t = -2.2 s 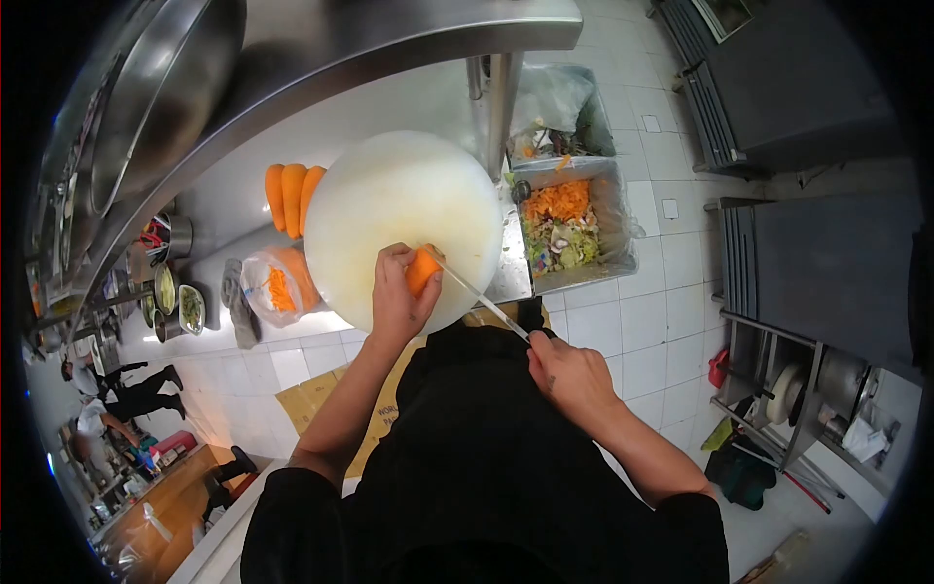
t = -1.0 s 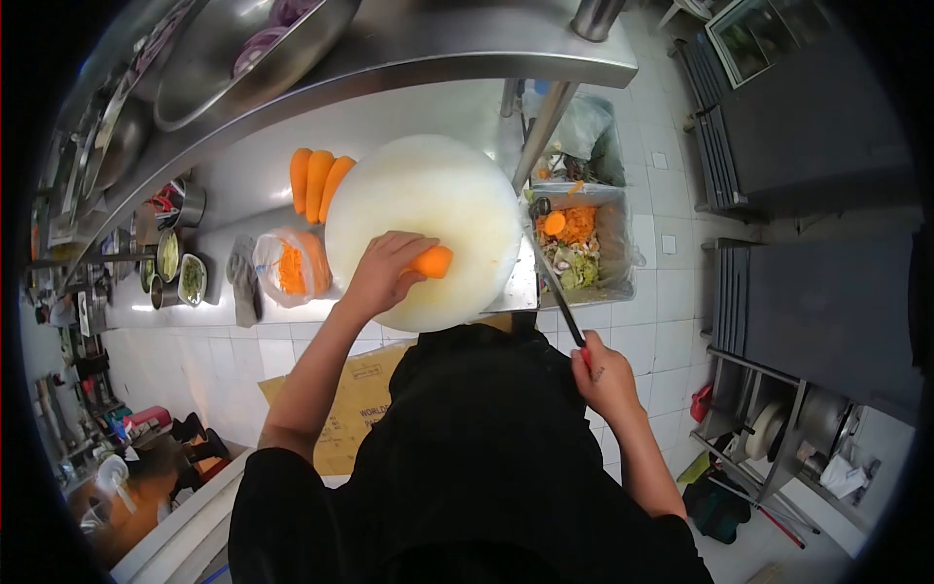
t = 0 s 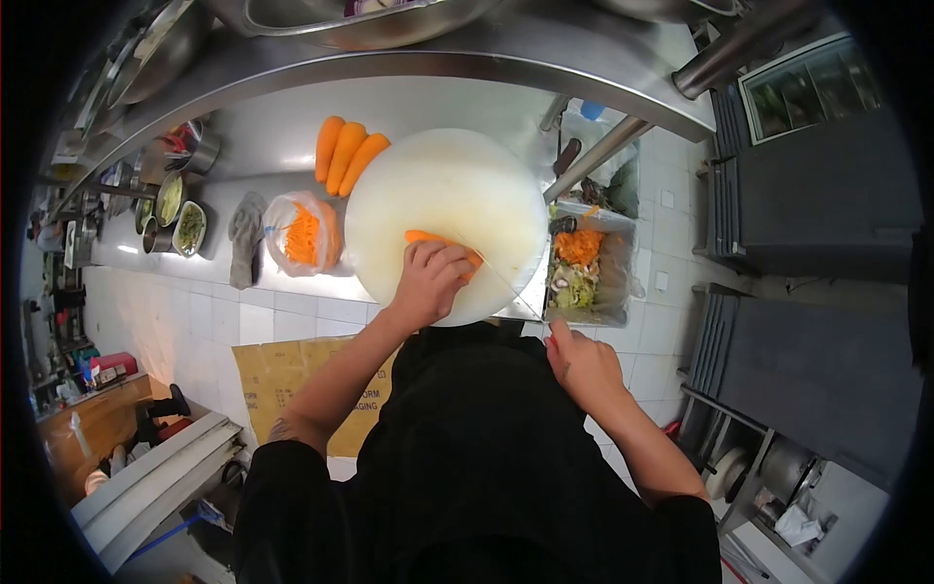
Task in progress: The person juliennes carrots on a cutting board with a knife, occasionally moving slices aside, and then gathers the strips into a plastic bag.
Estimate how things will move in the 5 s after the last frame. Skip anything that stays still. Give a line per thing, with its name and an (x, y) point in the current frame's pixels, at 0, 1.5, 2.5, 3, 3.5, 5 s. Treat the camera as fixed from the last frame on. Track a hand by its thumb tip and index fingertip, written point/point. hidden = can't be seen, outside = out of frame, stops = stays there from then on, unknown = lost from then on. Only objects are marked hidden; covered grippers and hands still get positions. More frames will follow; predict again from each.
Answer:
red-handled chef's knife: (525, 305) (488, 267) (489, 278) (485, 278) (483, 277) (501, 303)
right hand: (547, 342)/(559, 336) (513, 309)/(523, 302) (514, 322)/(527, 318) (506, 320)/(518, 314) (505, 323)/(518, 316) (530, 359)/(547, 355)

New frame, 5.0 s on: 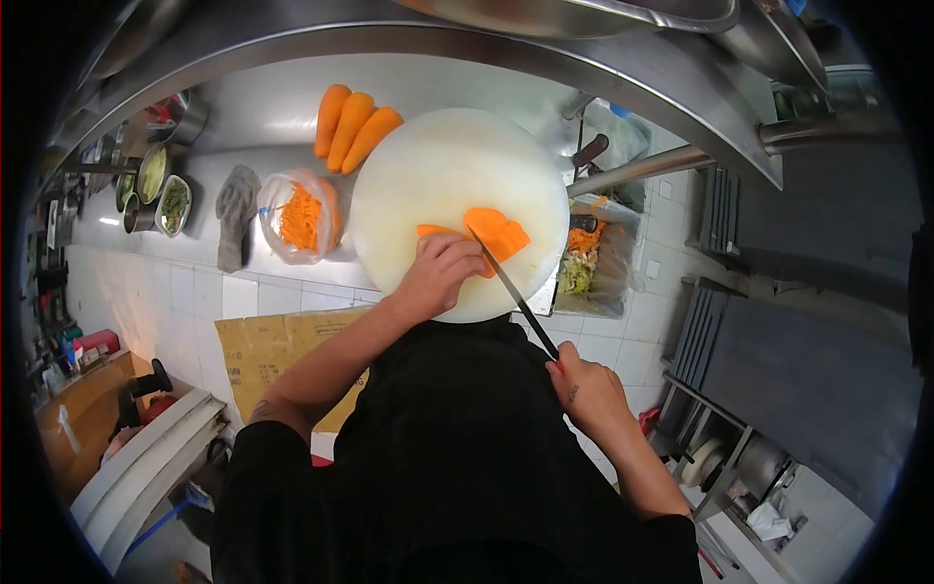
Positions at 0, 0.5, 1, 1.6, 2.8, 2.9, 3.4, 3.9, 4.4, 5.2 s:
red-handled chef's knife: (522, 307) (499, 271) (520, 303) (497, 277) (493, 277) (492, 274) (508, 292) (492, 276) (497, 278) (487, 275)
left hand: (466, 273)/(478, 269) (469, 274)/(478, 269) (467, 270)/(478, 268) (465, 272)/(483, 258) (459, 270)/(473, 265) (457, 269)/(472, 263) (446, 269)/(469, 265) stops
right hand: (550, 366)/(567, 362) (519, 312)/(531, 306) (546, 361)/(562, 355) (520, 324)/(532, 318) (514, 320)/(526, 314) (513, 315)/(525, 310) (537, 348)/(552, 343) (510, 318)/(521, 311) (518, 328)/(532, 322) (507, 318)/(519, 313)

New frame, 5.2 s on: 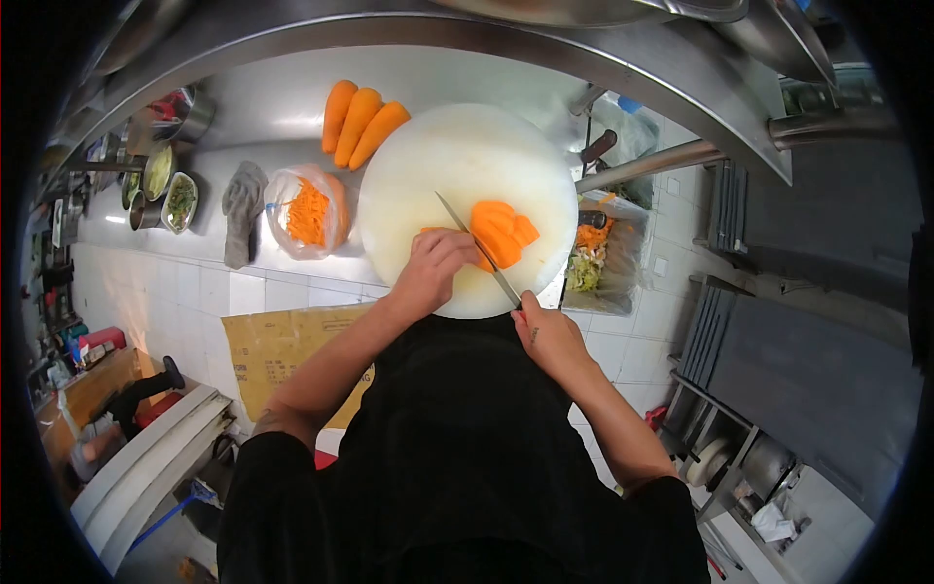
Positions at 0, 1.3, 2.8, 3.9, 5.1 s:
red-handled chef's knife: (496, 272) (518, 302) (505, 286) (489, 270) (487, 271)
peeled carrot: (448, 238) (450, 241) (462, 250) stops
left hand: (452, 262)/(474, 257) (452, 264)/(473, 260) (443, 261)/(465, 255) (437, 262)/(460, 254) (433, 257)/(454, 251)
right hand: (516, 315)/(527, 310) (546, 358)/(561, 352) (528, 334)/(541, 329) (509, 311)/(520, 307) (508, 310)/(522, 307)

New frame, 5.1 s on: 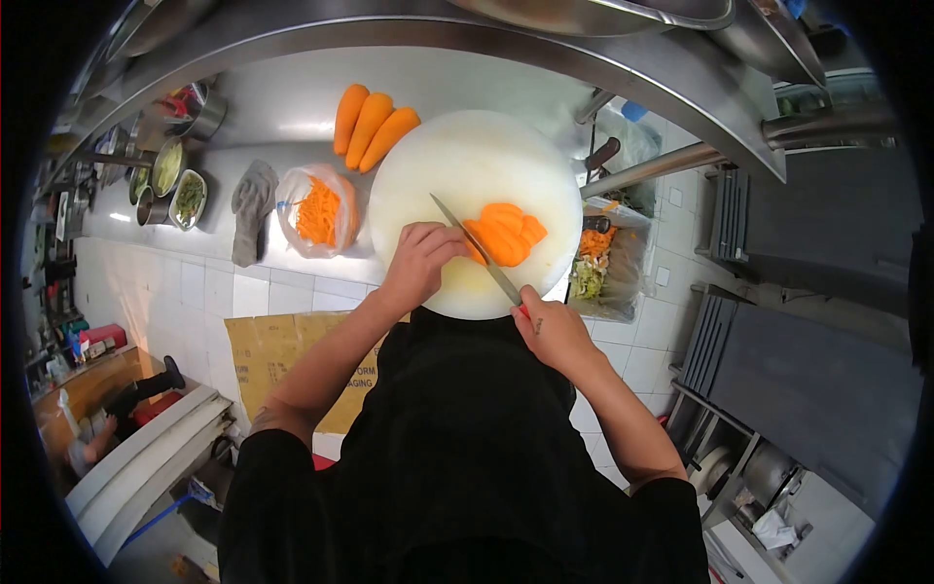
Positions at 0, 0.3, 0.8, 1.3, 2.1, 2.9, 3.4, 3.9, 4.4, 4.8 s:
red-handled chef's knife: (495, 272) (505, 278) (489, 271) (494, 272) (487, 267) (498, 284) (493, 279) (504, 299) (490, 276) (500, 290)
right hand: (514, 311)/(528, 307) (531, 328)/(546, 323) (511, 313)/(523, 307) (516, 316)/(530, 314) (505, 305)/(518, 300) (526, 333)/(540, 329) (516, 324)/(531, 320) (533, 351)/(547, 346) (511, 318)/(524, 312) (530, 342)/(543, 335)

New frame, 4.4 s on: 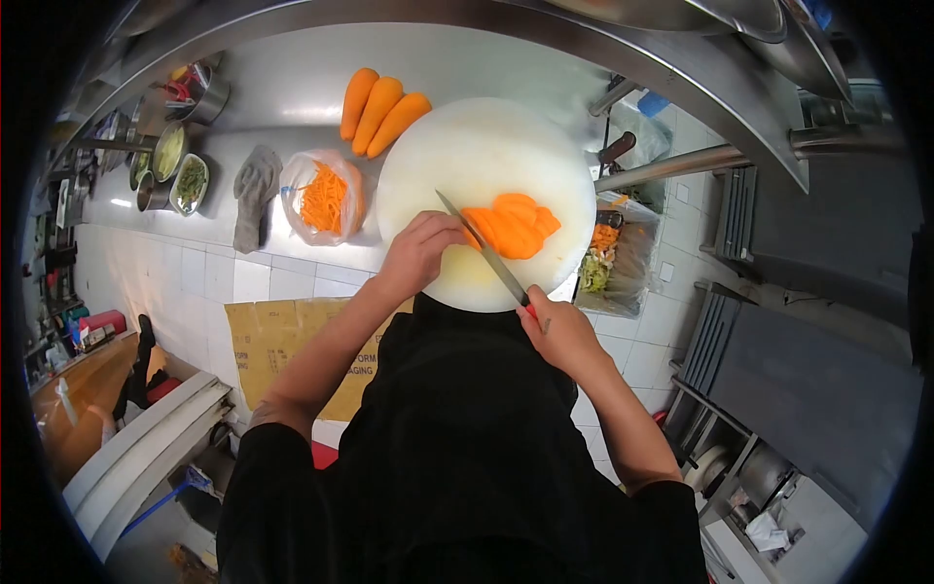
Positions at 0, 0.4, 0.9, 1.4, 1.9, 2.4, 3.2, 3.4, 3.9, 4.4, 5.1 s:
red-handled chef's knife: (501, 269) (511, 284) (494, 266) (507, 278) (496, 265) (509, 281) (503, 275) (504, 276) (497, 271) (490, 267) (500, 280)
peeled carrot: (468, 238) (467, 235) (464, 235) (464, 235) (461, 234) (460, 233) (457, 234) (457, 233) (456, 233) (455, 230) (600, 235)
left hand: (438, 245)/(460, 241) (440, 244)/(460, 240) (436, 244)/(456, 239) (436, 244)/(457, 239) (433, 243)/(452, 239) (434, 243)/(453, 239) (433, 242)/(453, 238) (434, 242)/(452, 239) (432, 241)/(451, 239) (437, 238)/(450, 233) (557, 227)/(578, 178)
right hand: (521, 312)/(534, 307) (541, 337)/(554, 331) (517, 307)/(531, 304) (538, 330)/(551, 324) (519, 311)/(533, 306) (538, 333)/(552, 324) (528, 324)/(542, 317) (528, 323)/(544, 318) (524, 318)/(539, 313) (513, 308)/(527, 303) (514, 311)/(529, 306)

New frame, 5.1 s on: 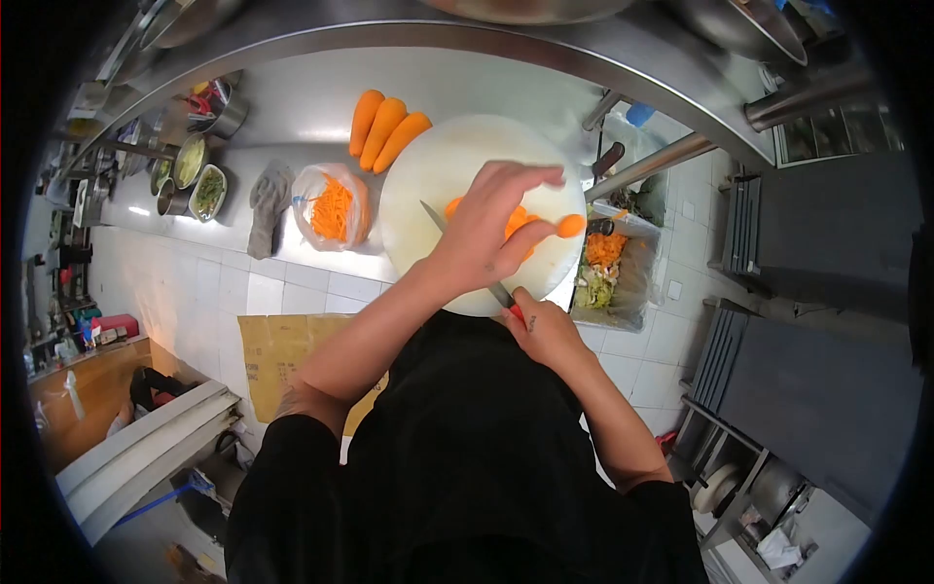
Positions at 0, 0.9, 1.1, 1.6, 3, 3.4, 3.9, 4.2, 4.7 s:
red-handled chef's knife: (495, 286) (539, 175) (546, 181) stops
pile of carrot slices: (521, 226) (494, 237) (483, 239) (491, 236) (498, 236) stops
small stack of carrot slices: hidden hidden hidden hidden hidden (451, 243) (444, 230) (427, 165) (426, 157)
left hand: (532, 222)/(545, 173) (449, 244)/(443, 222) (446, 243)/(440, 224) (430, 249)/(425, 241) (447, 248)/(452, 228) (444, 253)/(452, 229) (439, 240)/(447, 223) (420, 169)/(423, 157) (449, 237)/(466, 217)
right hand: (505, 313)/(520, 309) (558, 206)/(554, 190) (475, 203)/(461, 194) (465, 207)/(454, 192) (582, 262)/(587, 261) (581, 273)/(586, 272) (589, 281)/(592, 279) (591, 288)/(596, 285) (576, 289)/(579, 287)

